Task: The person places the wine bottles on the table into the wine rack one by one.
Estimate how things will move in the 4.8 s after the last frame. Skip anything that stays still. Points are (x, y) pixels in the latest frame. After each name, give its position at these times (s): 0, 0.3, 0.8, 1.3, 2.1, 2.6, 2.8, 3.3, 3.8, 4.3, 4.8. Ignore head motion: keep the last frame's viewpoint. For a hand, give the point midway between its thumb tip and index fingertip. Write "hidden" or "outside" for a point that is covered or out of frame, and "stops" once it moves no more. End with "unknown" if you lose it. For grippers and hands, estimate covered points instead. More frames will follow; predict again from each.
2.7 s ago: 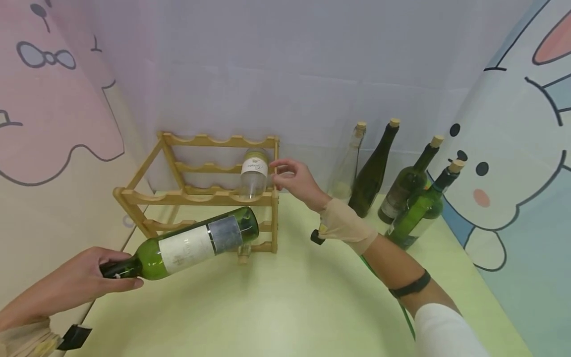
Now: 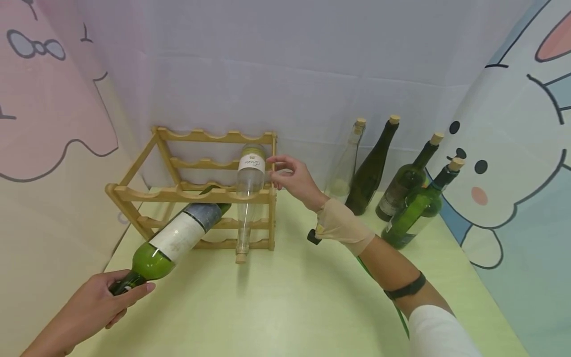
green wine bottle with white and grey-blue label: (178, 237) (184, 234) (194, 226) (201, 217) (207, 201) (210, 191) stops
left hand: (143, 291) (158, 287) (181, 277) (191, 270) (203, 250) (206, 240) (207, 238) (209, 234) (211, 227) (213, 232) (210, 239)

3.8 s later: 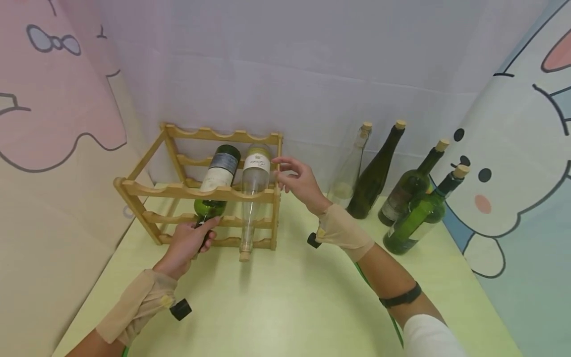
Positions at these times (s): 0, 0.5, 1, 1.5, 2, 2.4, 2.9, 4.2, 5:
left hand: (216, 224) (218, 230) (214, 236) (215, 232) (217, 231) (217, 229) (201, 227) (213, 228) (270, 251)
right hand: (272, 167) (273, 166) (274, 166) (273, 166) (274, 166) (274, 166) (292, 182) (422, 229) (414, 218)

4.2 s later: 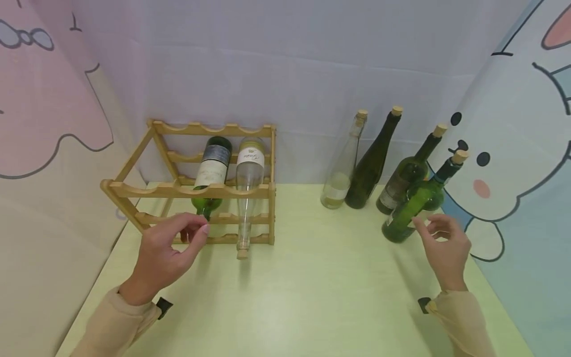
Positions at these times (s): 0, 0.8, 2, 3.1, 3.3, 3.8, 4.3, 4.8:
green wine bottle with cream and blue label and neck sticker: (420, 201) (421, 201) (409, 207) (377, 225) (372, 226) (361, 233) (345, 240) (333, 248)
left hand: (206, 228) (266, 250) (287, 279) (282, 272) (282, 268) (278, 243) (302, 242) (300, 254)
right hand: (420, 219) (412, 207) (392, 218) (376, 231) (375, 232) (373, 235) (363, 238) (355, 245)

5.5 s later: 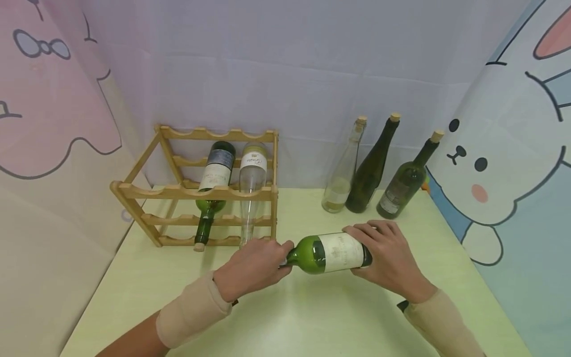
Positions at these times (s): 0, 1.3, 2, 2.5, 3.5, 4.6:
green wine bottle with cream and blue label and neck sticker: (325, 253) (309, 250) (268, 242) (245, 238) (204, 237) (149, 249)
left hand: (286, 264) (257, 257) (213, 256) (193, 255) (153, 260) (95, 284)
right hand: (348, 251) (375, 213) (352, 188) (319, 176) (267, 159) (267, 160)

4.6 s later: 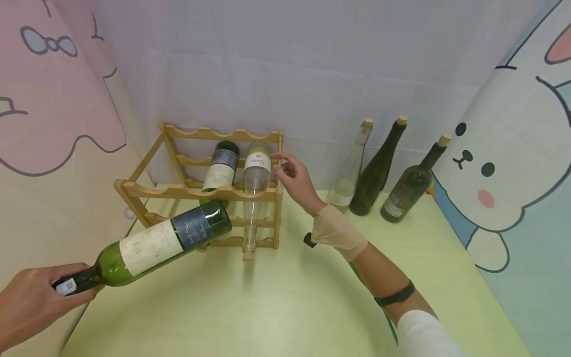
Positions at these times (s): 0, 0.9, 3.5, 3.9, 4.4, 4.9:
green wine bottle with cream and blue label and neck sticker: (152, 248) (123, 251) (137, 243) (141, 242) (151, 229) (159, 217)
left hand: (97, 283) (72, 295) (107, 307) (124, 306) (141, 288) (147, 272)

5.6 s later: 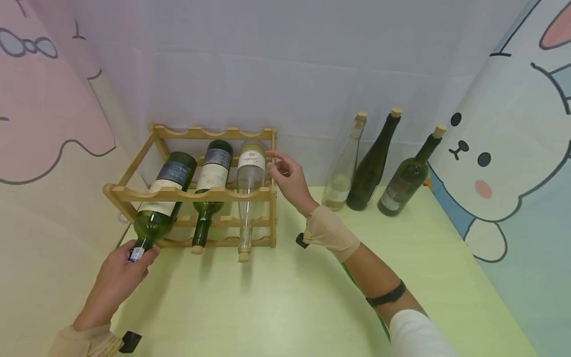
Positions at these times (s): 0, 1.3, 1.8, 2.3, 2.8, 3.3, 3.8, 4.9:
green wine bottle with cream and blue label and neck sticker: (162, 201) (171, 187) stops
left hand: (153, 250) (165, 228) (166, 239) (167, 237) (167, 237) (143, 229) (110, 225) (262, 209)
right hand: (267, 158) (266, 159) (266, 159) (266, 158) (266, 158) (297, 183) (377, 204) (398, 188)

